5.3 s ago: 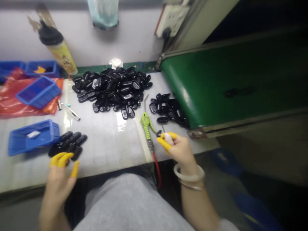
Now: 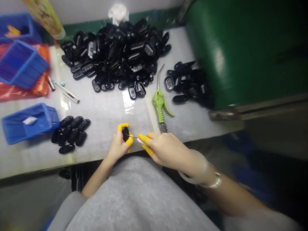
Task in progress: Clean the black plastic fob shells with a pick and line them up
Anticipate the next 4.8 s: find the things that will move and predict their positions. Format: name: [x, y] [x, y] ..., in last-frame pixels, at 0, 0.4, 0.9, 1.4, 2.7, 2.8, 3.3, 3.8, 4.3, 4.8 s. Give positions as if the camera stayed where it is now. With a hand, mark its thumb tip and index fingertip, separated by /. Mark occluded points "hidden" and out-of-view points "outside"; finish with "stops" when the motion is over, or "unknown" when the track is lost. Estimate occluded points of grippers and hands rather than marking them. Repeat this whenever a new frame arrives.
white-handled metal pick: [139, 140] [138, 139] [138, 139] [146, 143] hidden hidden hidden hidden [167, 140] outside
black plastic fob shell: [125, 134] [126, 134] [126, 135] [124, 133] [134, 165] [127, 147] [125, 139] [127, 138] [152, 143] hidden
right hand: [144, 144]/[144, 143] [148, 144]/[147, 145] [145, 143]/[143, 144] [145, 147]/[142, 146] [140, 140]/[134, 133] [140, 140]/[134, 133] [142, 139]/[136, 133] [141, 139]/[136, 133] [161, 148]/[160, 144] unknown

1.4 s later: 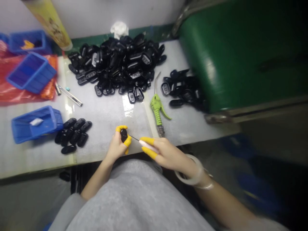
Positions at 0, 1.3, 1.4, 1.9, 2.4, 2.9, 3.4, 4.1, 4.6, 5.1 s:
white-handled metal pick: [143, 143] hidden hidden hidden hidden [162, 139] outside [278, 46] [154, 137] [149, 138]
black plastic fob shell: [124, 135] [129, 154] [124, 141] [123, 136] [125, 135] [148, 142] hidden hidden hidden hidden
black plastic fob shell: hidden hidden hidden hidden hidden [266, 59] [266, 59] [168, 113] [134, 132] [136, 135]
left hand: [130, 136]/[126, 129] [138, 178]/[135, 138] [136, 157]/[127, 124] [133, 147]/[122, 121] [136, 145]/[125, 120] [151, 148]/[147, 121] [152, 138]/[145, 115] [156, 142]/[156, 134] [147, 134]/[139, 123] [144, 136]/[139, 128]
right hand: [143, 147]/[140, 146] [139, 142]/[133, 135] [139, 141]/[133, 135] [140, 141]/[135, 134] [140, 141]/[135, 135] [157, 146]/[156, 144] unknown

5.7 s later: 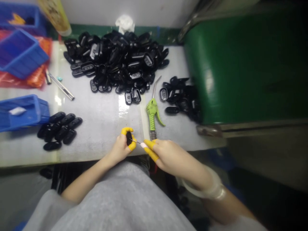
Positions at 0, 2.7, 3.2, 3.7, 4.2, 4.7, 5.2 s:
white-handled metal pick: [142, 145] [260, 81] [245, 78] [151, 145] [137, 138] [132, 148] [134, 148]
black plastic fob shell: [129, 138] [134, 142] [83, 127] stops
black plastic fob shell: hidden hidden hidden [144, 130] [122, 131] [123, 136] [124, 137]
left hand: [135, 141]/[133, 132] [138, 146]/[140, 133] [85, 131]/[82, 123] [106, 141]/[104, 128] [122, 131]/[123, 125] [129, 140]/[123, 131] [128, 140]/[125, 132]
right hand: [147, 148]/[149, 152] [252, 80]/[267, 78] [225, 84]/[234, 79] [137, 142]/[137, 125] [138, 144]/[134, 135] [135, 156]/[136, 157] [138, 155]/[136, 155]

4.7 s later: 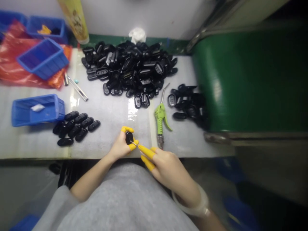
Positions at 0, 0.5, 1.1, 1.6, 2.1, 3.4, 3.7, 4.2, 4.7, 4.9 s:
white-handled metal pick: [141, 149] [142, 150] [142, 148] [141, 146] [141, 147] [143, 146] [147, 139] [137, 136] [132, 138] [154, 129]
right hand: [144, 157]/[144, 158] [147, 156]/[145, 157] [145, 154]/[144, 156] [148, 155]/[146, 156] [145, 153]/[145, 156] [146, 155]/[140, 151] [149, 147]/[146, 138] [135, 137]/[135, 137] [136, 139]/[136, 139] [154, 131]/[151, 131]

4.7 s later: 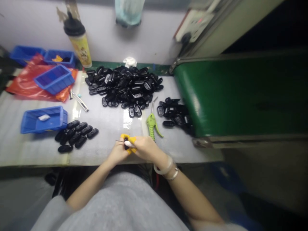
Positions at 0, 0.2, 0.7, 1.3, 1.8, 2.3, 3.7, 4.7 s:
white-handled metal pick: [127, 143] [145, 134] [180, 124] [183, 123] [146, 144] [141, 145] [133, 149] [133, 149]
black plastic fob shell: [127, 144] [126, 144] [114, 142] [97, 138] [94, 137] stops
black plastic fob shell: hidden hidden hidden hidden [136, 147] [124, 142] stops
left hand: [133, 148]/[131, 139] [133, 146]/[129, 139] [117, 144]/[115, 135] [100, 142]/[97, 137] [128, 152]/[124, 136] [132, 142]/[126, 136] [129, 143]/[126, 138] [128, 142]/[126, 137]
right hand: [130, 144]/[131, 144] [145, 136]/[143, 137] [177, 124]/[178, 122] [181, 122]/[179, 127] [140, 141]/[138, 145] [140, 147]/[138, 141] [138, 154]/[136, 155] [135, 153]/[135, 157]

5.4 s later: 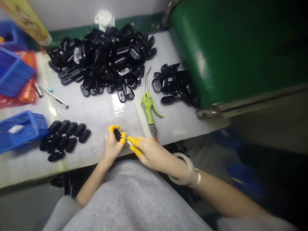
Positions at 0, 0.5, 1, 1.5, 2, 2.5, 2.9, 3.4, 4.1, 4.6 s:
white-handled metal pick: [129, 142] [139, 136] [134, 138] [131, 146] [132, 144] [130, 145] [132, 146] [130, 145] [136, 133] [132, 142]
left hand: [123, 134]/[119, 129] [123, 133]/[118, 128] [122, 131]/[114, 128] [128, 139]/[121, 131] [128, 139]/[122, 132] [127, 138]/[121, 131] [127, 138]/[121, 131] [126, 139]/[120, 130] [126, 135]/[116, 128] [126, 135]/[117, 128]
right hand: [134, 147]/[133, 150] [141, 142]/[137, 134] [140, 142]/[134, 136] [138, 151]/[136, 147] [139, 149]/[140, 150] [137, 151]/[135, 151] [135, 151]/[135, 151] [138, 149]/[135, 147] [138, 137]/[137, 130] [133, 145]/[131, 139]

